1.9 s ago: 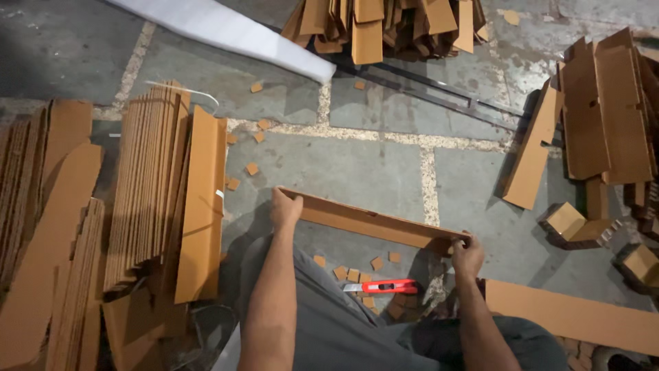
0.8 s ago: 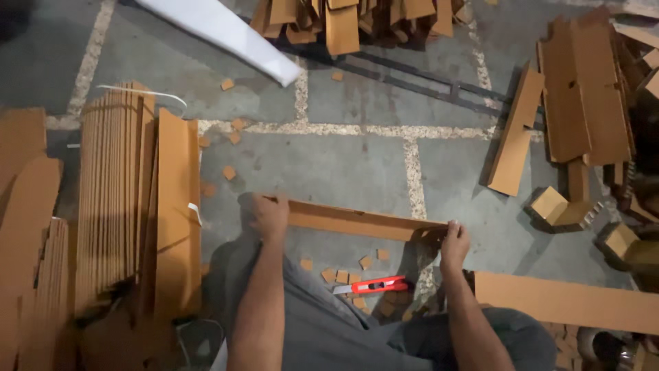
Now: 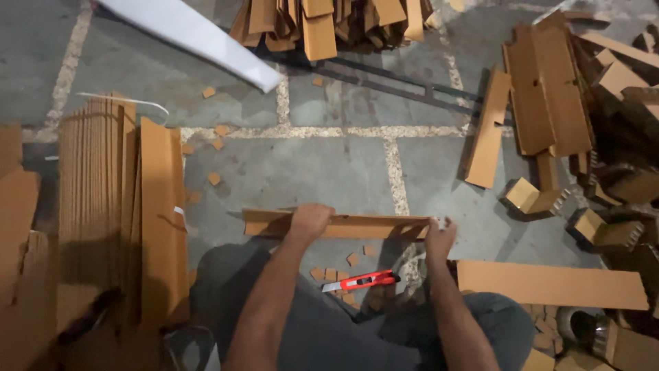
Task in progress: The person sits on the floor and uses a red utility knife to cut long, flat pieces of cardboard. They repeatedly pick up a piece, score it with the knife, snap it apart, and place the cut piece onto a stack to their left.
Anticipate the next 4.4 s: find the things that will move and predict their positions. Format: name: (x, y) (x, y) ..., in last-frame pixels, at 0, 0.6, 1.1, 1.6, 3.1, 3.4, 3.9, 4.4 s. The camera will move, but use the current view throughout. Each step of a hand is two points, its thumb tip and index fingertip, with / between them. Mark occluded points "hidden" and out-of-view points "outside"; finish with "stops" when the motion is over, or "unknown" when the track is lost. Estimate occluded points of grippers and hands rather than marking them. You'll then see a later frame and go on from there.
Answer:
red utility knife: (367, 280) (355, 282) (349, 230) (348, 226) (361, 229) (362, 227) (355, 221) (351, 275)
notched cardboard template strip: (342, 227) (341, 223) (336, 218) (335, 212) (343, 215) (344, 211) (339, 215) (350, 224)
left hand: (329, 221)/(329, 218) (330, 218)/(332, 216) (331, 214)/(334, 213) (331, 210)/(332, 212) (339, 210)/(342, 207) (339, 209)/(339, 209) (337, 206)/(340, 206) (341, 219)/(344, 213)
right hand: (436, 216)/(448, 216) (367, 286)/(364, 272) (349, 246)/(355, 230) (346, 239)/(353, 236) (357, 244)/(365, 240) (357, 241)/(367, 238) (351, 231)/(359, 229) (358, 261)/(358, 245)

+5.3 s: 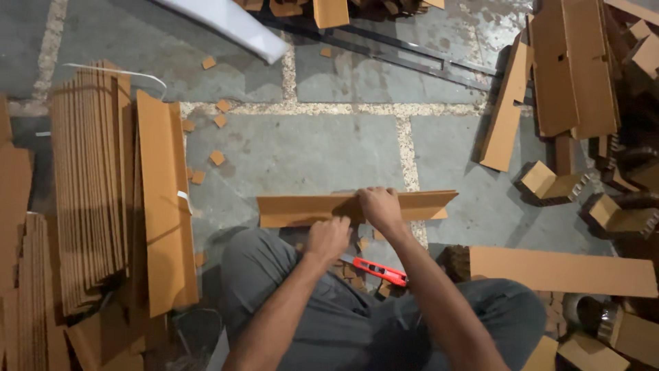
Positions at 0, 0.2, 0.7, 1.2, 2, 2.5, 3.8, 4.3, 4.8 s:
notched cardboard template strip: (350, 211) (354, 208) (362, 273) (362, 273) (362, 273) (362, 273) (364, 256) (382, 233) (368, 204)
folded cardboard strip: (352, 199) (355, 201) (348, 129) (450, 199) (343, 186) (377, 90) hidden hidden hidden
folded cardboard strip: (166, 201) (166, 201) (166, 201) (166, 201) (166, 201) (166, 201) (211, 157) (362, 192) (364, 192)
left hand: (351, 232)/(345, 227) (350, 220)/(350, 196) (379, 229)/(358, 192) (407, 239)/(414, 223) (335, 207)/(330, 189) (301, 228)/(288, 210) (175, 221)/(175, 209) (316, 187)/(321, 183) (316, 197)/(315, 192)
right hand: (365, 202)/(360, 198) (370, 206)/(363, 199) (413, 195)/(412, 186) (437, 249)/(427, 246) (391, 275)/(388, 256) (401, 189)/(395, 186) (387, 240)/(394, 231) (406, 245)/(406, 240) (392, 227)/(385, 205)

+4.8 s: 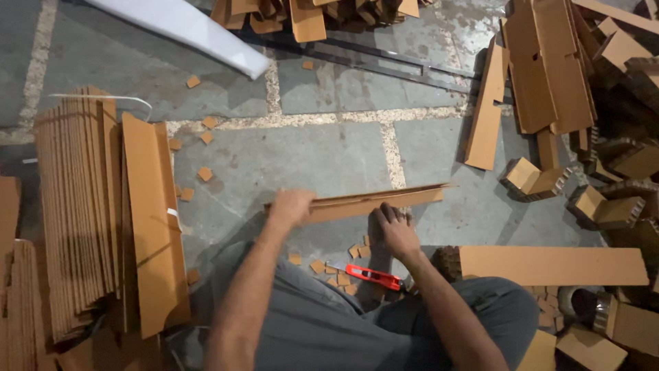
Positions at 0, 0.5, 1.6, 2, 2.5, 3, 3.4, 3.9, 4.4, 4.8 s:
red utility knife: (372, 276) (372, 276) (372, 276) (372, 276) (372, 276) (372, 276) (372, 276) (372, 276) (366, 222) (350, 213)
notched cardboard template strip: (358, 208) (347, 204) (343, 201) (345, 205) (341, 206) (345, 206) (347, 212) (343, 211) (340, 203) (340, 201)
folded cardboard strip: (358, 197) (349, 193) (343, 191) (345, 195) (341, 196) (345, 196) (348, 202) (344, 201) (341, 193) (339, 190)
left hand: (310, 204)/(309, 199) (291, 200)/(296, 197) (249, 192)/(243, 185) (258, 183)/(247, 182) (259, 184)/(245, 189) (262, 184)/(235, 183) (337, 202)/(330, 199) (331, 202)/(328, 204) (329, 197)/(332, 196) (331, 195)/(331, 195)
right hand: (387, 230)/(378, 209) (424, 206)/(446, 191) (422, 201)/(429, 196) (423, 203)/(429, 198) (433, 197)/(432, 192) (434, 196)/(434, 196) (438, 198)/(437, 200) (380, 252)/(385, 235) (367, 240)/(372, 227) (350, 226)/(355, 216)

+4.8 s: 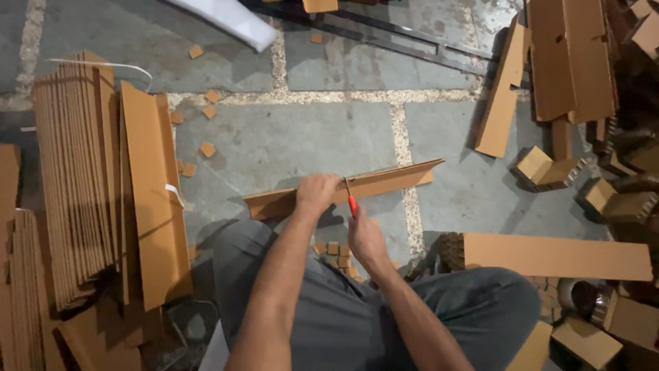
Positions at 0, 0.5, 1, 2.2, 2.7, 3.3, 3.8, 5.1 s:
red utility knife: (352, 204) (346, 185) (354, 229) (352, 180) (364, 235) (379, 287) stops
notched cardboard template strip: (342, 191) (342, 185) (343, 194) (345, 183) (346, 187) (359, 233) stops
folded cardboard strip: (342, 179) (341, 173) (343, 182) (343, 171) (345, 177) (368, 237) (393, 214) (552, 273)
left hand: (333, 185)/(333, 184) (334, 182)/(333, 183) (335, 180)/(338, 178) (339, 178)/(342, 177) (341, 182)/(341, 180) (351, 251)/(355, 227) (344, 234)/(339, 220) (417, 272)/(419, 250)
right hand: (351, 217)/(357, 207) (348, 202)/(353, 199) (356, 239)/(364, 235) (355, 198)/(361, 192) (371, 253)/(375, 245) (365, 228)/(362, 221) (424, 218)/(426, 211) (457, 285)/(461, 268)

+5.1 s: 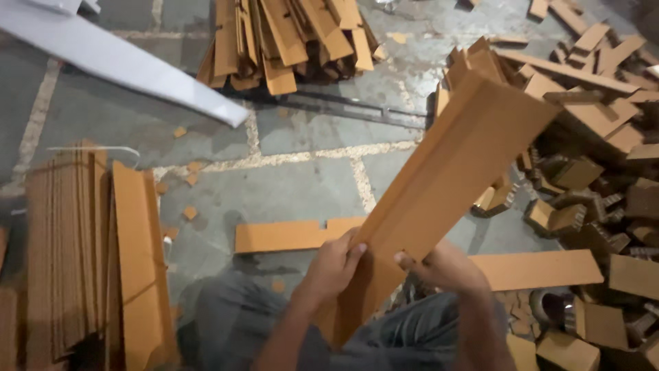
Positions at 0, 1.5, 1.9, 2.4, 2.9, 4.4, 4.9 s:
notched cardboard template strip: (319, 234) (319, 234) (318, 232) (310, 235) (310, 240) (310, 221) (310, 227)
folded cardboard strip: (427, 201) (255, 16) (255, 16) (255, 16) (255, 16) hidden hidden
folded cardboard strip: (144, 266) (144, 266) (144, 266) (144, 266) (139, 233) (314, 222) (312, 225)
left hand: (362, 243)/(363, 229) (283, 240)/(282, 222) (291, 235)/(288, 217) (147, 270)/(97, 273) (162, 280)/(126, 272) (269, 227)/(272, 227) (231, 222)/(217, 218)
right hand: (401, 258)/(403, 246) (357, 112)/(366, 104) (344, 240)/(347, 224) (345, 243)/(351, 221) (347, 246)/(353, 223) (360, 216)/(352, 208) (388, 225)/(394, 213)

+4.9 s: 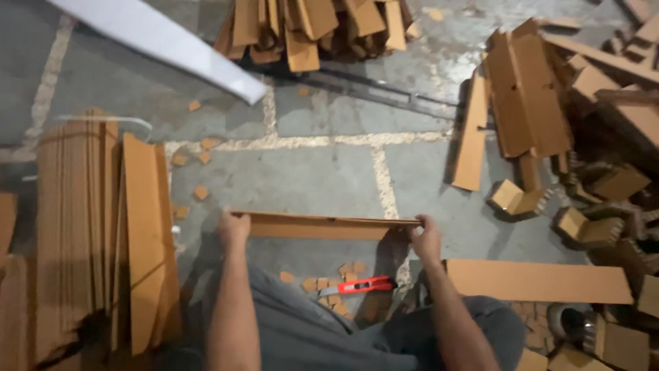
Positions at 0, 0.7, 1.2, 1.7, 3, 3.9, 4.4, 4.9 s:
red utility knife: (364, 285) (364, 285) (364, 285) (364, 285) (364, 285) (364, 285) (364, 285) (358, 258)
left hand: (245, 211)/(231, 205) (246, 212)/(234, 204) (241, 206)/(234, 203) (244, 195)/(235, 200) (242, 193)/(233, 198) (323, 212)/(319, 214) (320, 218)/(319, 221) (321, 224)/(320, 226)
right hand: (411, 226)/(418, 213) (414, 226)/(421, 217) (411, 220)/(415, 217) (410, 222)/(415, 218) (408, 218)/(415, 214) (413, 219)/(421, 215) (381, 251)/(385, 238) (358, 273)/(365, 264)

